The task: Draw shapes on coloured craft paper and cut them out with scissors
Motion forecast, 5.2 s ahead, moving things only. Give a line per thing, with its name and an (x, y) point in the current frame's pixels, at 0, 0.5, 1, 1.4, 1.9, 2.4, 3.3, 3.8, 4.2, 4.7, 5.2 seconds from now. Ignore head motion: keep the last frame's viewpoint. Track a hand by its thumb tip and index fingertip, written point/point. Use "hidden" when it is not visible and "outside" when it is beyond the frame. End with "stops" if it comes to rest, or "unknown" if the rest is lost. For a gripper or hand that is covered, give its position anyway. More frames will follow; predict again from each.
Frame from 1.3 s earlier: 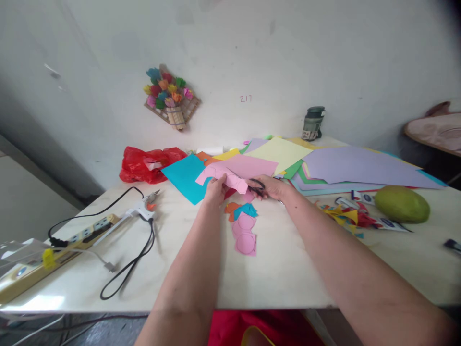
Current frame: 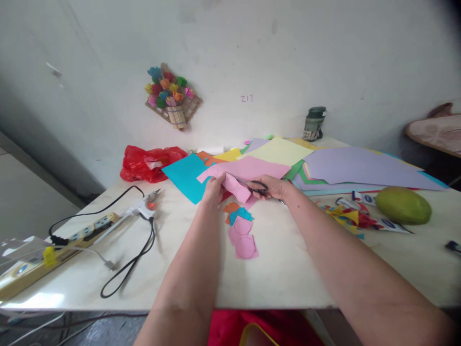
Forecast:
right hand: (247, 188)/(253, 192) (250, 189)/(256, 192) (250, 189)/(255, 192) (247, 187)/(251, 192) (243, 184)/(250, 190) (241, 185)/(248, 190) (244, 183)/(250, 187) (245, 186)/(247, 188) stops

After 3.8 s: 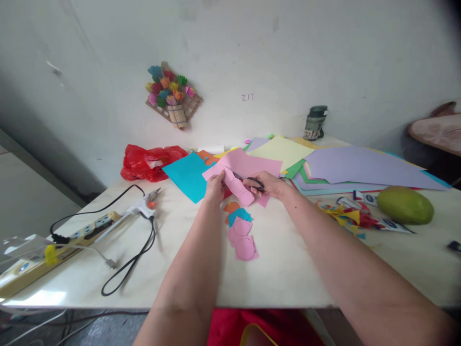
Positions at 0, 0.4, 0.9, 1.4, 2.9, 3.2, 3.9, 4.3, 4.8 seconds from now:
left hand: (225, 170)/(225, 171) (229, 170)/(228, 174) (227, 168)/(228, 173) (228, 170)/(230, 171) (235, 170)/(237, 171) (229, 168)/(231, 170) (229, 169)/(229, 174) (227, 168)/(227, 172) (230, 170)/(229, 176)

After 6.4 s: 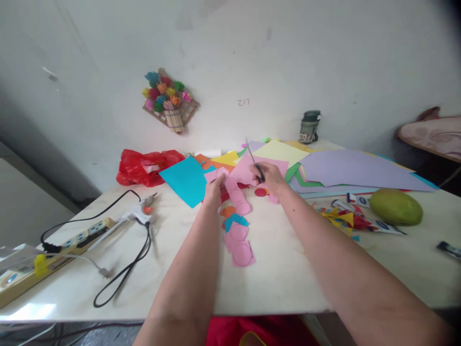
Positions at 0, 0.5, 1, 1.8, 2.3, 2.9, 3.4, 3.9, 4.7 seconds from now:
black-handled scissors: (256, 165) (256, 166) (248, 177) (242, 173) (244, 170) (251, 168) (245, 175) (243, 181) (242, 181)
large pink paper sheet: (252, 168) (255, 167) (259, 167) (243, 166) (205, 163) (182, 154) (189, 171) (187, 178) (187, 178)
pink paper strip with drawn circles: (236, 193) (241, 198) (235, 198) (251, 205) stops
left hand: (225, 173)/(225, 175) (235, 178)/(234, 183) (226, 180)/(225, 186) (223, 167)/(233, 174) (195, 165)/(196, 166) (171, 154)/(166, 151) (183, 180)/(185, 178) (231, 185)/(224, 185) (235, 177)/(233, 191)
right hand: (248, 168)/(251, 171) (252, 175)/(256, 168) (252, 184)/(251, 176) (248, 178)/(243, 173) (247, 176)/(246, 169) (253, 175)/(253, 168) (248, 183)/(249, 176) (246, 187)/(245, 181) (243, 187)/(243, 180)

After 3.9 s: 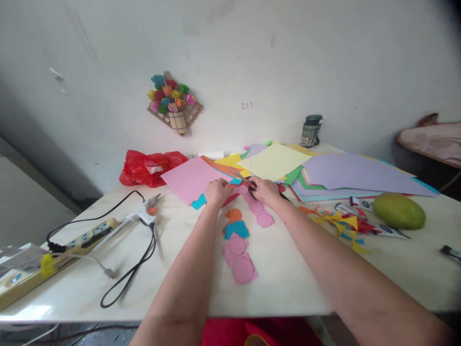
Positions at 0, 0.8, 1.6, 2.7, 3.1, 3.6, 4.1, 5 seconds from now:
black-handled scissors: (246, 183) (246, 183) (246, 185) (252, 175) (248, 175) (252, 182) (252, 185) (263, 171)
pink paper strip with drawn circles: (256, 206) (256, 206) (256, 206) (256, 206) (256, 206) (256, 206) (256, 206) (265, 200)
bunch of pink, blue and orange paper cutouts: (238, 246) (238, 246) (237, 251) (230, 198) stops
left hand: (235, 186)/(228, 186) (241, 179)/(237, 193) (262, 238)/(261, 211) (227, 175)/(228, 178) (239, 175)/(241, 180) (241, 184)/(233, 185) (237, 188)/(229, 189) (244, 178)/(237, 179)
right hand: (250, 188)/(249, 183) (247, 189)/(246, 182) (245, 188)/(244, 184) (255, 182)/(256, 176) (252, 181)/(252, 174) (254, 185)/(255, 182) (251, 192)/(253, 185) (255, 176)/(259, 170)

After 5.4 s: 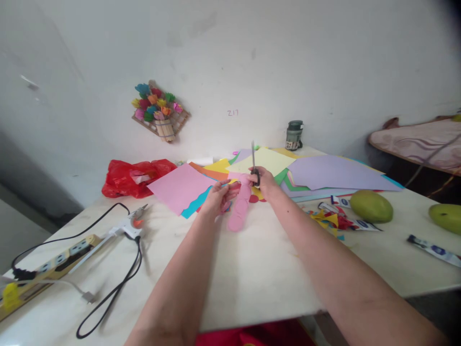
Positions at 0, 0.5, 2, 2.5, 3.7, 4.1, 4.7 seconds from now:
black-handled scissors: (254, 168) (258, 169) (241, 191) (239, 191) (241, 192) (238, 188) (212, 193)
pink paper strip with drawn circles: (241, 202) (226, 181) (201, 185) (200, 187) (206, 188) (209, 183) (193, 191)
left hand: (232, 184)/(230, 182) (234, 180)/(237, 179) (216, 183)/(216, 186) (216, 183)/(217, 186) (218, 184)/(219, 186) (221, 181)/(223, 181) (205, 183)/(206, 184)
right hand: (248, 177)/(250, 171) (248, 173)/(254, 169) (234, 191)/(238, 198) (233, 190)/(236, 197) (235, 195)/(241, 197) (233, 193)/(233, 191) (234, 197)/(231, 194)

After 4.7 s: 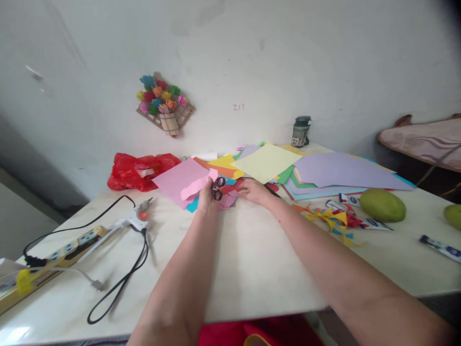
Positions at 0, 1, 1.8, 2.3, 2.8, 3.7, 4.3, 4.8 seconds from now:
black-handled scissors: (218, 187) (221, 195) (232, 198) (234, 195) (229, 194) (247, 172) (246, 175) (244, 189)
pink paper strip with drawn circles: (200, 185) (205, 186) (224, 179) (219, 177) (210, 176) (222, 180) (210, 178) (197, 183)
small pink paper scrap: (234, 193) (234, 191) (274, 189) hidden hidden hidden hidden hidden
left hand: (210, 177)/(211, 179) (218, 178)/(221, 179) (230, 178)/(234, 175) (228, 173)/(229, 175) (223, 172)/(227, 179) (228, 180)/(230, 181) (221, 178)/(220, 183) (209, 177)/(212, 180)
right hand: (239, 192)/(236, 189) (235, 192)/(236, 193) (274, 186)/(273, 187) (257, 186)/(255, 187) (232, 191)/(234, 196) (237, 179)/(243, 173) (238, 179)/(243, 176) (237, 183)/(239, 192)

